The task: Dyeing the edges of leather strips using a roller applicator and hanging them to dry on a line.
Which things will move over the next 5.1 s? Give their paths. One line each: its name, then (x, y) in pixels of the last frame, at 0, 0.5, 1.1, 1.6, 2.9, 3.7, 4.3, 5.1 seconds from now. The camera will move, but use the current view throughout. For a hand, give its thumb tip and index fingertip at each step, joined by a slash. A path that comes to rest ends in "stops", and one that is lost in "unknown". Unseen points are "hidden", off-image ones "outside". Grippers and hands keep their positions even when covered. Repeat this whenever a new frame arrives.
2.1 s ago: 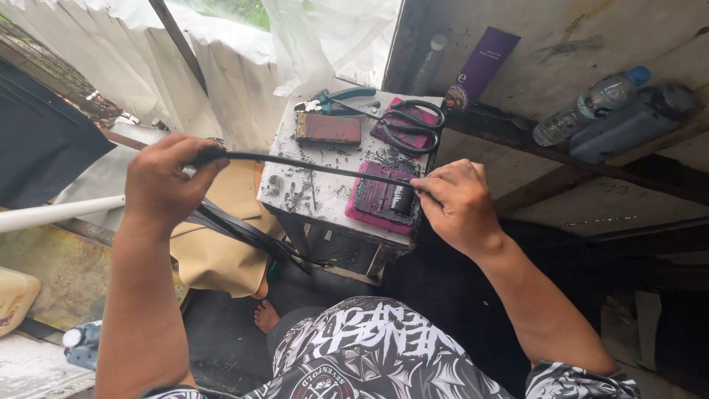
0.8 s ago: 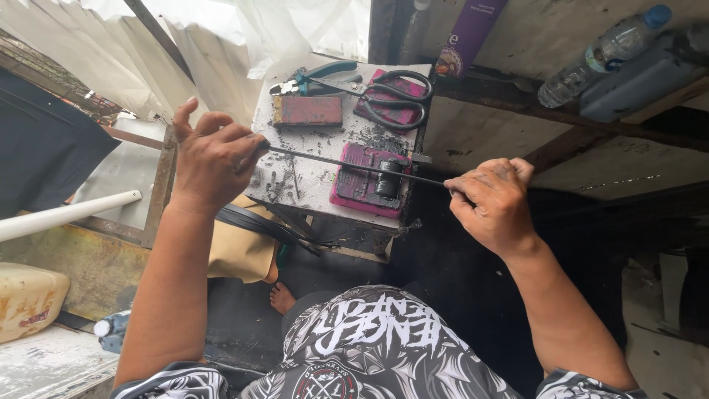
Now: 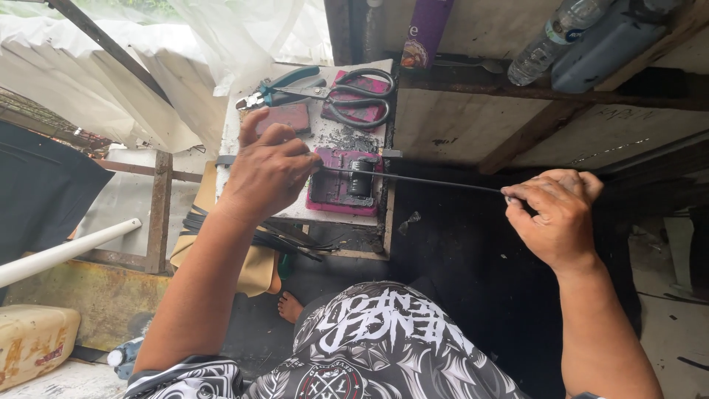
black leather strip: (412, 178) (458, 185) (349, 158) (233, 162) (428, 183) (454, 201) (443, 228) (367, 185)
left hand: (309, 155)/(310, 171) (353, 166)/(357, 175) (232, 149)/(226, 145) (115, 144)/(107, 158) (322, 162)/(317, 171) (365, 177)/(359, 175) (427, 216)/(425, 220) (307, 179)/(311, 157)
right hand: (517, 191)/(508, 197) (558, 200)/(552, 204) (475, 170)/(470, 172) (354, 168)/(344, 172) (542, 201)/(534, 205) (571, 232)/(558, 224) (495, 223)/(479, 218) (445, 196)/(430, 190)

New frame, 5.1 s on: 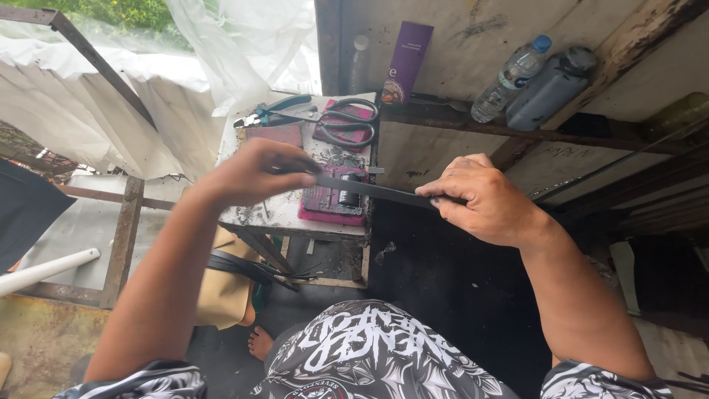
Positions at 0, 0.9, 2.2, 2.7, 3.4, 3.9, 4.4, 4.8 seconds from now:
black leather strip: (368, 190) (282, 178) (423, 196) (423, 200) (414, 189) (347, 181) (289, 179) (305, 184)
left hand: (315, 182)/(317, 165) (203, 167)/(202, 164) (351, 184)/(339, 188) (346, 171)/(342, 176) (368, 173)/(367, 180) (282, 180)/(285, 165) (208, 174)/(207, 166) (233, 172)/(226, 174)
right hand: (435, 199)/(422, 194) (373, 188)/(357, 184) (510, 210)/(493, 207) (512, 225)/(495, 220) (469, 193)/(447, 192) (417, 185)/(406, 184) (379, 188)/(367, 185) (395, 190)/(382, 188)

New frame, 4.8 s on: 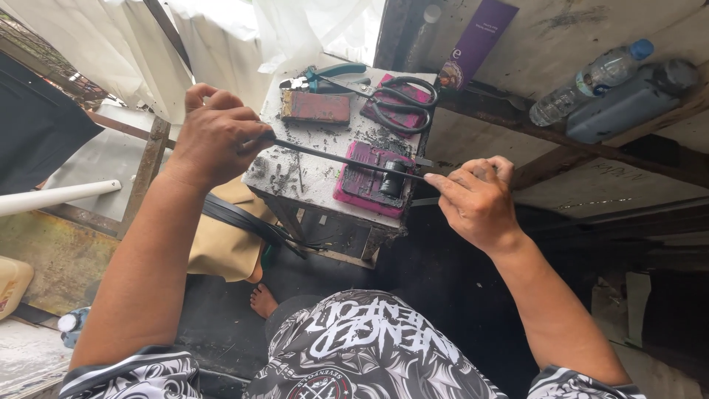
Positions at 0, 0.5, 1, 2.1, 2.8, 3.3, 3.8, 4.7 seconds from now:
black leather strip: (349, 162) (407, 178) (464, 197) (475, 189) (463, 185) (420, 174) (409, 163) (330, 146)
left hand: (275, 136)/(268, 136) (328, 153)/(318, 155) (388, 170)/(373, 174) (402, 151)/(401, 155) (427, 163)/(426, 157) (346, 143)/(347, 126) (286, 127)/(279, 113) (225, 108)/(213, 116)
right hand: (444, 185)/(430, 182) (498, 204)/(483, 202) (553, 226)/(532, 222) (555, 227)/(537, 232) (508, 190)/(493, 182) unknown

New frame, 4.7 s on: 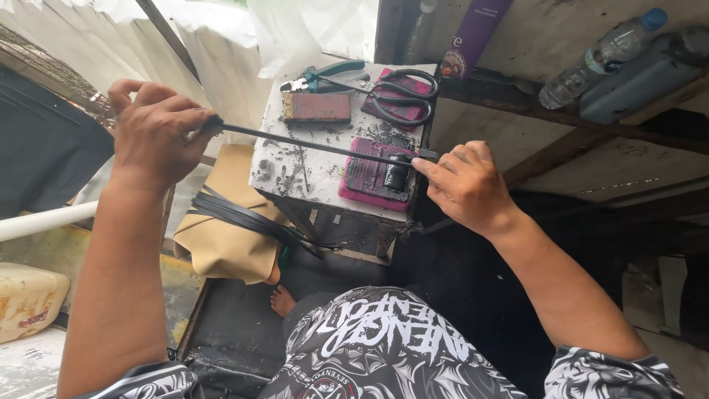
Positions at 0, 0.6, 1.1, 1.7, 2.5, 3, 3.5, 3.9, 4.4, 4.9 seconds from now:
black leather strip: (327, 149) (371, 162) (432, 176) (489, 191) (485, 191) (509, 198) (515, 202) (510, 201) (524, 206) (553, 211)
left hand: (222, 118)/(211, 127) (268, 134)/(264, 137) (327, 148)/(321, 155) (381, 160)/(369, 175) (363, 162)/(361, 166) (384, 166)/(377, 167) (389, 166)/(385, 162) (382, 163)/(380, 161) (385, 167)/(383, 163) (416, 175)/(419, 163)
right hand: (436, 171)/(417, 162) (476, 186)/(461, 182) (540, 199)/(519, 196) (594, 220)/(573, 212) (598, 224)/(584, 219) (622, 235)/(610, 228) (626, 242)/(615, 234) (627, 243)/(618, 236) (650, 249)/(637, 241) (694, 259)/(683, 247)

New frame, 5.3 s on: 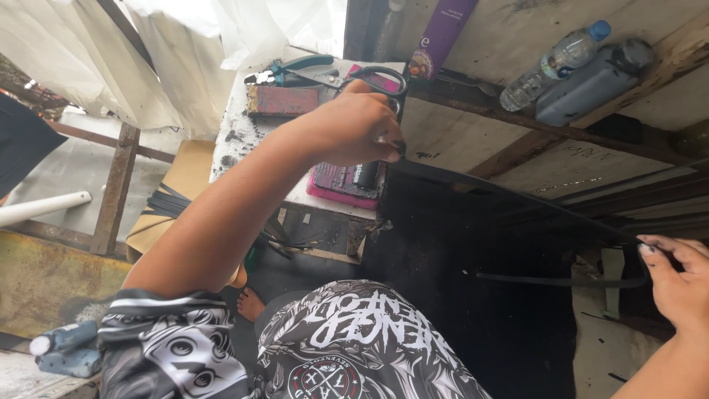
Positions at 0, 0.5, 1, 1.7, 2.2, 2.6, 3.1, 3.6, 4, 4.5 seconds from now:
black leather strip: (532, 199) (473, 184) (378, 156) (263, 142) (269, 150) (335, 161) (404, 179) (443, 193) (481, 205) (537, 226)
left hand: (398, 162)/(397, 153) (314, 140)/(318, 142) (200, 128)/(196, 115) (66, 98)/(60, 93) (100, 105)/(83, 121) (170, 118)/(172, 134) (234, 131)/(241, 149) (293, 144)/(288, 158) (343, 165)/(339, 170) (395, 177)/(382, 176)
right hand: (645, 245)/(646, 238) (596, 226)/(587, 215) (498, 189)/(491, 180) (399, 166)/(385, 164) (403, 172)/(388, 168) (461, 186)/(445, 185) (515, 210)/(501, 207) (545, 225)/(537, 221) (580, 241)/(569, 236) (636, 267)/(627, 255)

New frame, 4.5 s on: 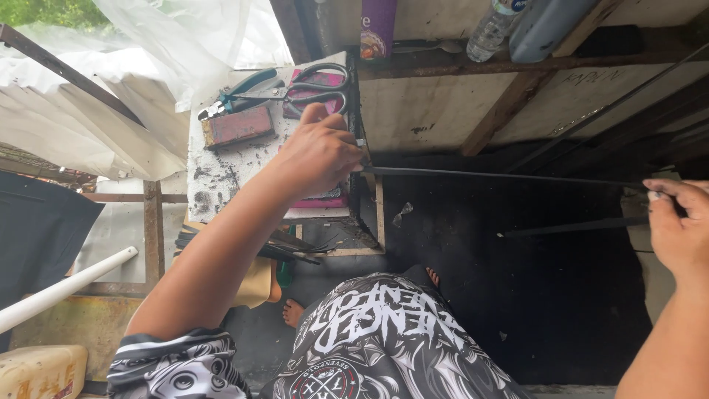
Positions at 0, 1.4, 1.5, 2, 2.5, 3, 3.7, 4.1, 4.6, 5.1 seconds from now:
black leather strip: (526, 176) (642, 160) (634, 153) (594, 137) (489, 178) (338, 232) outside outside outside outside
left hand: (361, 167)/(348, 169) (393, 244)/(399, 248) (393, 246)/(395, 255) (383, 251)/(380, 258) (347, 280)/(349, 280) (250, 309)/(254, 305) outside outside outside outside
right hand: (660, 191)/(647, 181) outside outside (702, 205)/(684, 183) (616, 215)/(606, 197) (464, 282)/(446, 254) outside outside outside outside

